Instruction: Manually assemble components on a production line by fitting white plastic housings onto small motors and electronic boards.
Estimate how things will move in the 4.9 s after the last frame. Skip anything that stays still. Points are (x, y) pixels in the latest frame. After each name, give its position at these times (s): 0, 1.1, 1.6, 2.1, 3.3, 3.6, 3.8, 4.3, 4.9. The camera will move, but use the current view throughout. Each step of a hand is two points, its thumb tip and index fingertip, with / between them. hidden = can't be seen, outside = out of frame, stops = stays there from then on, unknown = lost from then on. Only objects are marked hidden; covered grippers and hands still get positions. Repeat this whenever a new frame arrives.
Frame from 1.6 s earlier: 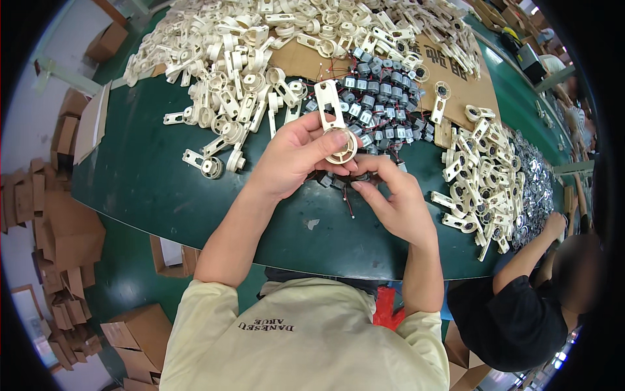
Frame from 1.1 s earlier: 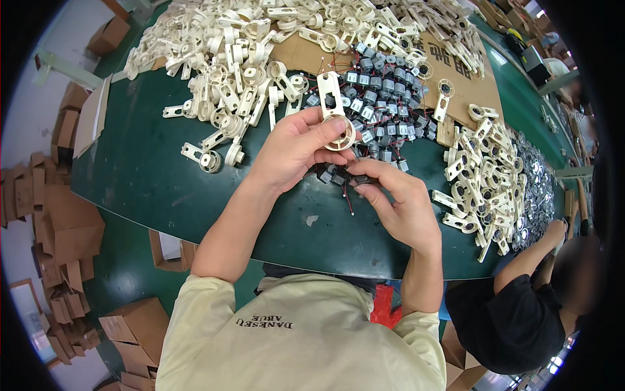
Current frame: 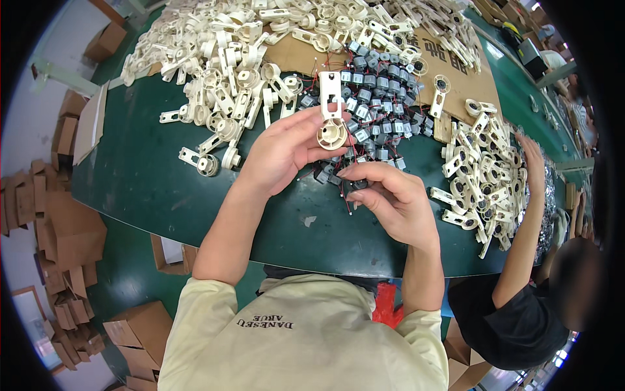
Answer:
white plastic housing: (331, 109) (358, 131) (367, 130) (368, 130) (352, 129) (359, 130) (356, 127) (354, 126) (367, 130)
small motor with wires: (357, 185) (373, 162) (372, 158) (371, 158) (352, 152) (360, 153) (357, 152) (349, 150) (370, 151)
left hand: (315, 113)/(338, 103) (342, 139)/(352, 132) (350, 144)/(362, 127) (351, 149)/(360, 139) (350, 147)/(356, 137) (356, 158)/(363, 134) (355, 156)/(362, 134) (350, 156)/(355, 135) (346, 154)/(353, 128)
right hand: (357, 195)/(350, 175) (370, 171)/(374, 148) (366, 168)/(377, 145) (371, 166)/(379, 145) (369, 164)/(373, 145) (373, 158)/(380, 138) (368, 161)/(371, 143) (364, 169)/(365, 146) (384, 156)/(392, 132)

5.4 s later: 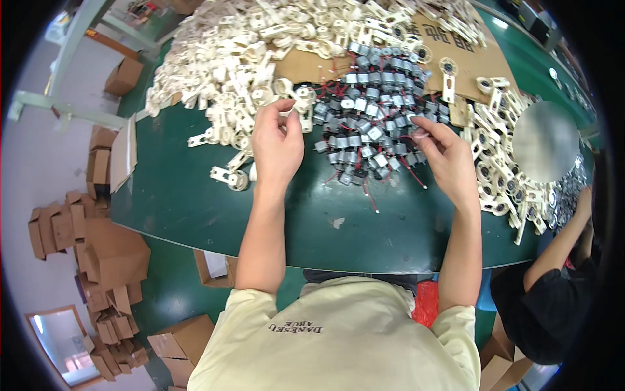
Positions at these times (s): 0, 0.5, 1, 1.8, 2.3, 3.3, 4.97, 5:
white plastic housing: hidden hidden (287, 84) (351, 128) (368, 121) (360, 117) (375, 120) (375, 120)
small motor with wires: hidden hidden (410, 120) (395, 164) (411, 165) (393, 154) (376, 145) (376, 145)
left hand: (293, 114)/(291, 107) (293, 90)/(297, 80) (264, 86)/(261, 83) (348, 147)/(354, 125) (360, 142)/(368, 123) (353, 138)/(349, 123) (373, 154)/(376, 131) (371, 154)/(375, 130)
right hand: (420, 136)/(417, 125) (415, 125)/(413, 118) (417, 117)/(411, 115) (376, 157)/(374, 147) (390, 152)/(398, 152) (382, 157)/(388, 146) (390, 152)/(392, 133) (391, 150)/(391, 133)

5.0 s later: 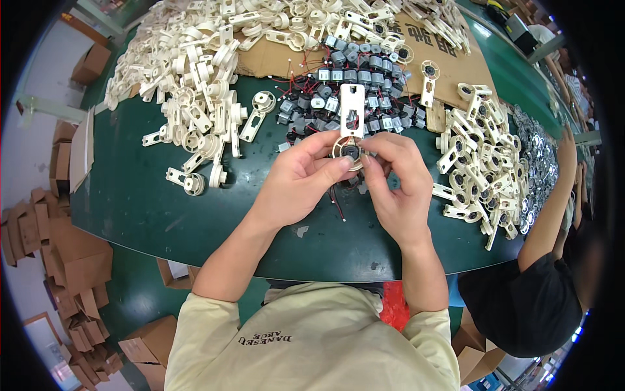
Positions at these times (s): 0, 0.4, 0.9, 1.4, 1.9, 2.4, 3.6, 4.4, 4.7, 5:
white plastic housing: (257, 115) (257, 115) (257, 115) (257, 115) (257, 115) (257, 115) (264, 111) (281, 102) (305, 119) (317, 110)
small motor with wires: hidden hidden hidden hidden hidden hidden hidden (414, 139) (379, 153) (381, 153)
left hand: (344, 162)/(349, 135) (347, 165)/(351, 136) (342, 159)/(344, 132) (342, 156)/(342, 128) (343, 158)/(345, 135) (346, 161)/(348, 136) (267, 118)/(255, 92) (277, 113)/(279, 88) (322, 137)/(324, 117) (308, 125)/(328, 107)
right hand: (366, 159)/(368, 141) (365, 165)/(359, 146) (360, 167)/(355, 142) (365, 163)/(365, 140) (360, 168)/(356, 146) (364, 164)/(365, 143) (392, 150)/(396, 141) (410, 148)/(414, 122) (377, 160)/(386, 138) (370, 162)/(384, 140)

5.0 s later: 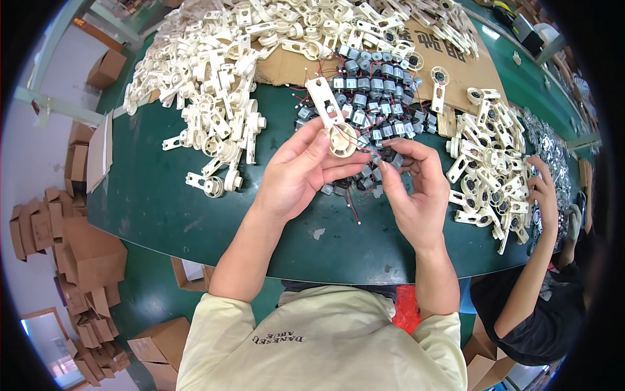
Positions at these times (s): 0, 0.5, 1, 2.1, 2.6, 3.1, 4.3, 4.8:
white plastic housing: (331, 117) (334, 119) (347, 126) (349, 140) (364, 135) (379, 145) hidden hidden
small motor with wires: (392, 157) (394, 155) (385, 156) (352, 162) (366, 158) (372, 168) hidden hidden
white plastic housing: hidden hidden hidden hidden hidden hidden (272, 114) (286, 102)
small motor with wires: hidden hidden hidden hidden hidden hidden (402, 155) (417, 142)
left hand: (323, 132)/(341, 114) (328, 134)/(343, 120) (344, 147)/(350, 126) (358, 166)/(358, 139) (361, 169)/(365, 144) (368, 177)/(371, 150) (280, 126)/(268, 116) (286, 116)/(285, 103)
right hand: (382, 166)/(395, 145) (385, 163)/(403, 144) (379, 166)/(396, 142) (372, 169)/(377, 147) (379, 161)/(381, 152) (376, 163)/(380, 156) (396, 159)/(408, 142) (405, 142)/(414, 130)

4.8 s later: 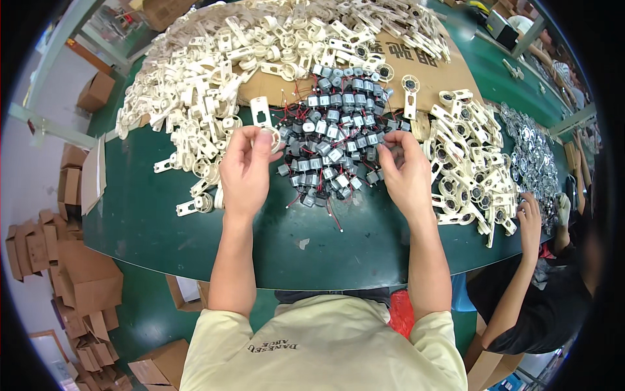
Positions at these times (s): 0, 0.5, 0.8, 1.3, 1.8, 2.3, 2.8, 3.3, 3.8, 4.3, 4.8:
white plastic housing: (265, 124) (304, 134) (306, 132) (304, 131) (319, 138) (340, 150) (322, 153) (335, 153) (340, 157) (333, 160) (442, 117)
small motor with wires: (393, 150) (386, 155) (381, 161) (354, 174) (351, 177) (350, 178) (332, 177) (340, 175) (345, 178) (338, 182) hidden
left hand: (266, 138)/(264, 125) (286, 143)/(299, 133) (294, 146)/(307, 129) (302, 150)/(309, 132) (320, 163)/(315, 139) (333, 179)/(336, 159) (335, 181)/(337, 155) (337, 182)/(342, 156) (345, 188)/(342, 165) (342, 193)/(339, 166) (237, 138)/(220, 129)
right hand: (381, 151)/(389, 139) (373, 158)/(380, 144) (379, 169)/(382, 144) (352, 186)/(358, 164) (351, 189)/(353, 167) (351, 189)/(349, 169) (346, 185)/(344, 165) (351, 173)/(354, 158) (348, 173)/(350, 165) (339, 179)/(344, 169) (446, 127)/(459, 120)

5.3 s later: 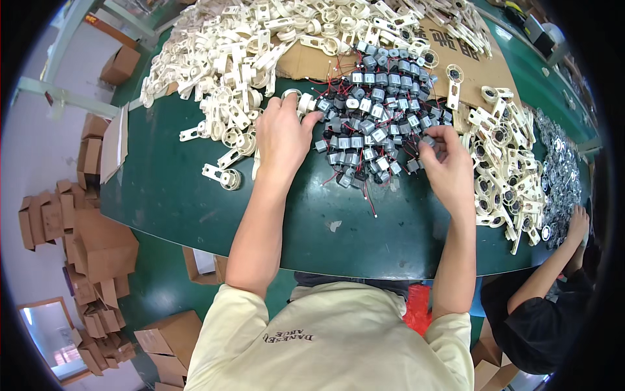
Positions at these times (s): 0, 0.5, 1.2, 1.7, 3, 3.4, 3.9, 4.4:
white plastic housing: (301, 103) (312, 95) (366, 122) (380, 129) (370, 130) (383, 133) (399, 140) (388, 137)
small motor with wires: (430, 143) (428, 147) (391, 170) (385, 169) (371, 159) (386, 157) (390, 163) (382, 161)
left hand: (310, 113)/(294, 97) (329, 117)/(320, 115) (360, 146)/(371, 126) (368, 157)/(372, 134) (373, 157)/(377, 137) (379, 162)/(382, 139) (382, 170)/(385, 145) (386, 170)/(380, 146)
right hand: (424, 144)/(430, 135) (428, 148)/(425, 128) (391, 174)/(384, 162) (388, 174)/(387, 157) (382, 168)/(389, 152) (397, 154)/(396, 141) (393, 155)/(392, 145) (385, 159)/(388, 144)

